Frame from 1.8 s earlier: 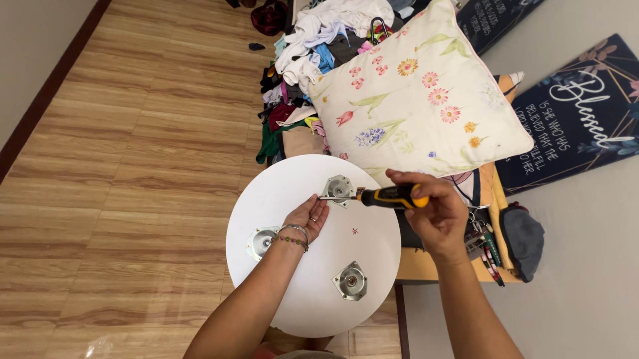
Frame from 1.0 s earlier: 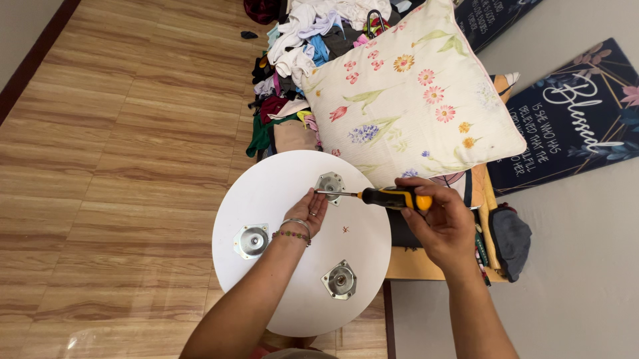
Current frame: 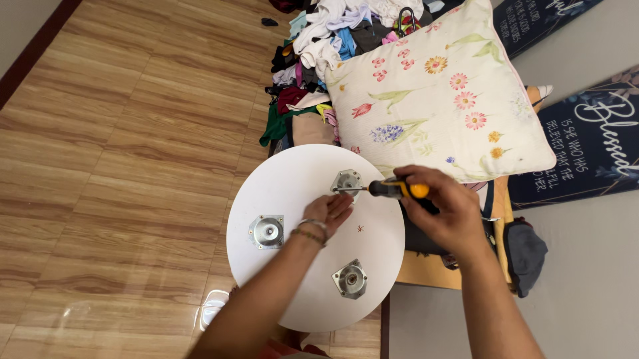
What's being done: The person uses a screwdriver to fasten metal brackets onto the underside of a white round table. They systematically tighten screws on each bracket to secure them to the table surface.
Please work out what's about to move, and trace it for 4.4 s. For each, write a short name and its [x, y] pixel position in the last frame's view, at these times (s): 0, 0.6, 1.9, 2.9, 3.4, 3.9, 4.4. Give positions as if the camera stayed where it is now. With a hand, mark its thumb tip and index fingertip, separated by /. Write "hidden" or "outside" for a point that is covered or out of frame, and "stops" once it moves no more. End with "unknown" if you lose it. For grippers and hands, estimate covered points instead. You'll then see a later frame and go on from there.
black and yellow screwdriver: [385, 188] [384, 167] [380, 166] stops
left hand: [331, 197]/[340, 195] [327, 193]/[337, 185] [375, 191]/[368, 159] [380, 179]/[370, 153] [390, 190]/[375, 152] [381, 182]/[376, 155] [394, 188]/[382, 150]
right hand: [405, 199]/[411, 180] [398, 168]/[391, 146] [384, 171]/[403, 143] [391, 174]/[387, 143] [382, 163]/[409, 154] [402, 174]/[392, 152] [379, 169]/[405, 159]

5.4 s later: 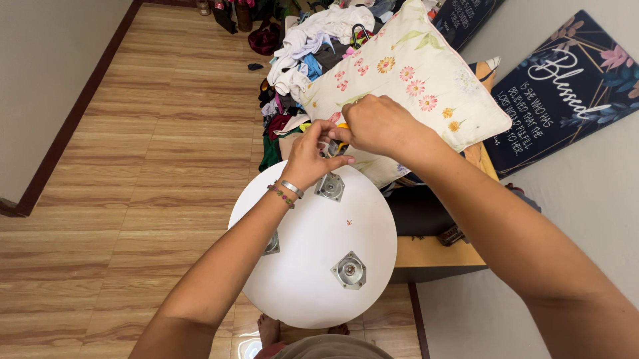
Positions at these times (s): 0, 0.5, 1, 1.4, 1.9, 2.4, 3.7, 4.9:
black and yellow screwdriver: [336, 141] [340, 145] [333, 142] [337, 142] [335, 146] [332, 141] [336, 145] [347, 157]
left hand: [352, 162]/[334, 129] [350, 160]/[341, 135] [347, 161]/[332, 141] [347, 165]/[336, 128] [345, 162]/[331, 125] [342, 161]/[333, 119] [340, 164]/[340, 144] [338, 186]/[337, 158]
right hand: [332, 134]/[356, 123] [353, 144]/[343, 130] [327, 149]/[346, 127] [340, 146]/[359, 132] [342, 152]/[342, 124] [336, 143]/[348, 129] [325, 140]/[345, 123] [349, 161]/[356, 140]

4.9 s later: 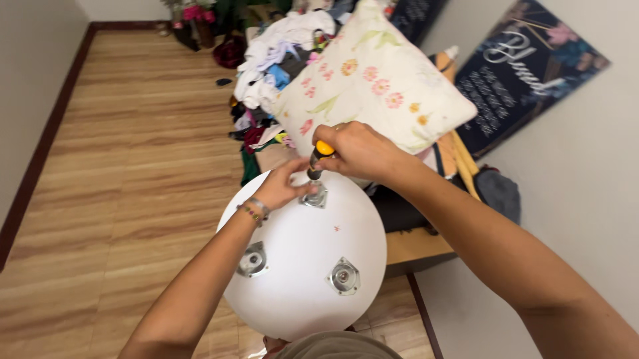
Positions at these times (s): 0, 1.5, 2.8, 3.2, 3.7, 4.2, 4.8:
black and yellow screwdriver: [316, 164] [477, 184] [261, 129] [301, 132] [320, 137] [312, 143] [312, 142]
left hand: [315, 190]/[312, 163] [395, 241]/[395, 241] [268, 188]/[252, 171] [291, 187]/[283, 165] [301, 187]/[297, 167] [299, 190]/[301, 168] [297, 190]/[302, 169]
right hand: [319, 167]/[323, 145] [474, 179]/[489, 157] [259, 120]/[266, 98] [311, 132]/[304, 104] [323, 140]/[319, 111] [316, 143]/[307, 117] [318, 142]/[316, 122]

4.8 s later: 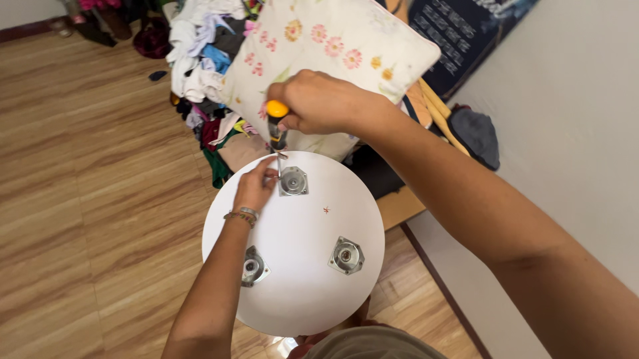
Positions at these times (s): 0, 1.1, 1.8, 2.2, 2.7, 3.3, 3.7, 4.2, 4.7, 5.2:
left hand: [276, 180]/[276, 157] [284, 163]/[281, 162] [279, 157]/[277, 154] [281, 154]/[274, 151] [281, 155]/[274, 151] [281, 148]/[274, 143] [290, 136]/[271, 121] [286, 146]/[272, 130] [285, 149]/[268, 134] [283, 145]/[267, 126]
right hand: [284, 131]/[275, 109] [271, 134]/[262, 105] [272, 136]/[264, 108] [262, 129]/[283, 111] [276, 124]/[286, 106] [277, 125]/[268, 103] [256, 126]/[286, 107] [276, 129]/[279, 111] [279, 139]/[269, 120] [267, 136]/[255, 109]

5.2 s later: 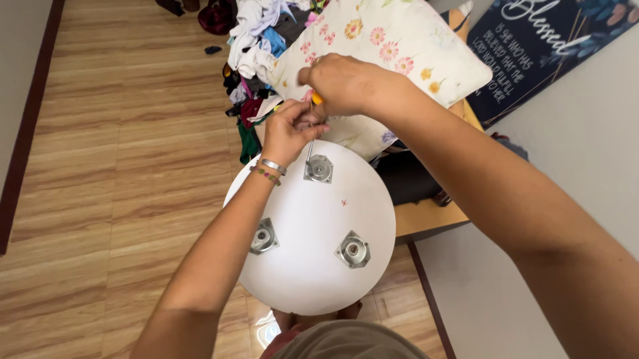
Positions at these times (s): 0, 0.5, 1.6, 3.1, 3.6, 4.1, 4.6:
left hand: [325, 129]/[315, 107] [332, 123]/[320, 111] [329, 128]/[319, 110] [309, 163]/[303, 126] [309, 170]/[301, 141] stops
right hand: [315, 114]/[310, 86] [312, 100]/[337, 88] [326, 113]/[335, 93] [336, 104]/[330, 91] [323, 116]/[324, 90] stops

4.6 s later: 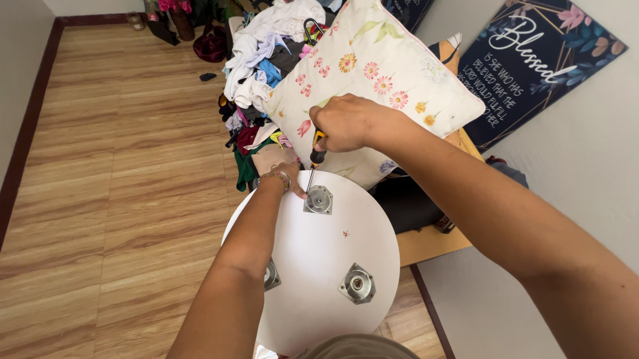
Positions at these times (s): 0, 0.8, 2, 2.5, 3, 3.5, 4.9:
black and yellow screwdriver: [318, 150] [324, 145] [536, 197] [520, 180] [410, 151] [365, 153] [365, 157]
left hand: [303, 200]/[294, 171] [304, 199]/[295, 168] [409, 227]/[412, 223] [410, 227]/[409, 224] [325, 209]/[324, 200] [312, 210]/[307, 192] [337, 194]/[338, 169]
right hand: [320, 149]/[326, 126] [328, 147]/[329, 122] [544, 204]/[552, 192] [533, 184]/[537, 164] [423, 153]/[421, 130] [378, 153]/[376, 128] [367, 162]/[372, 137]

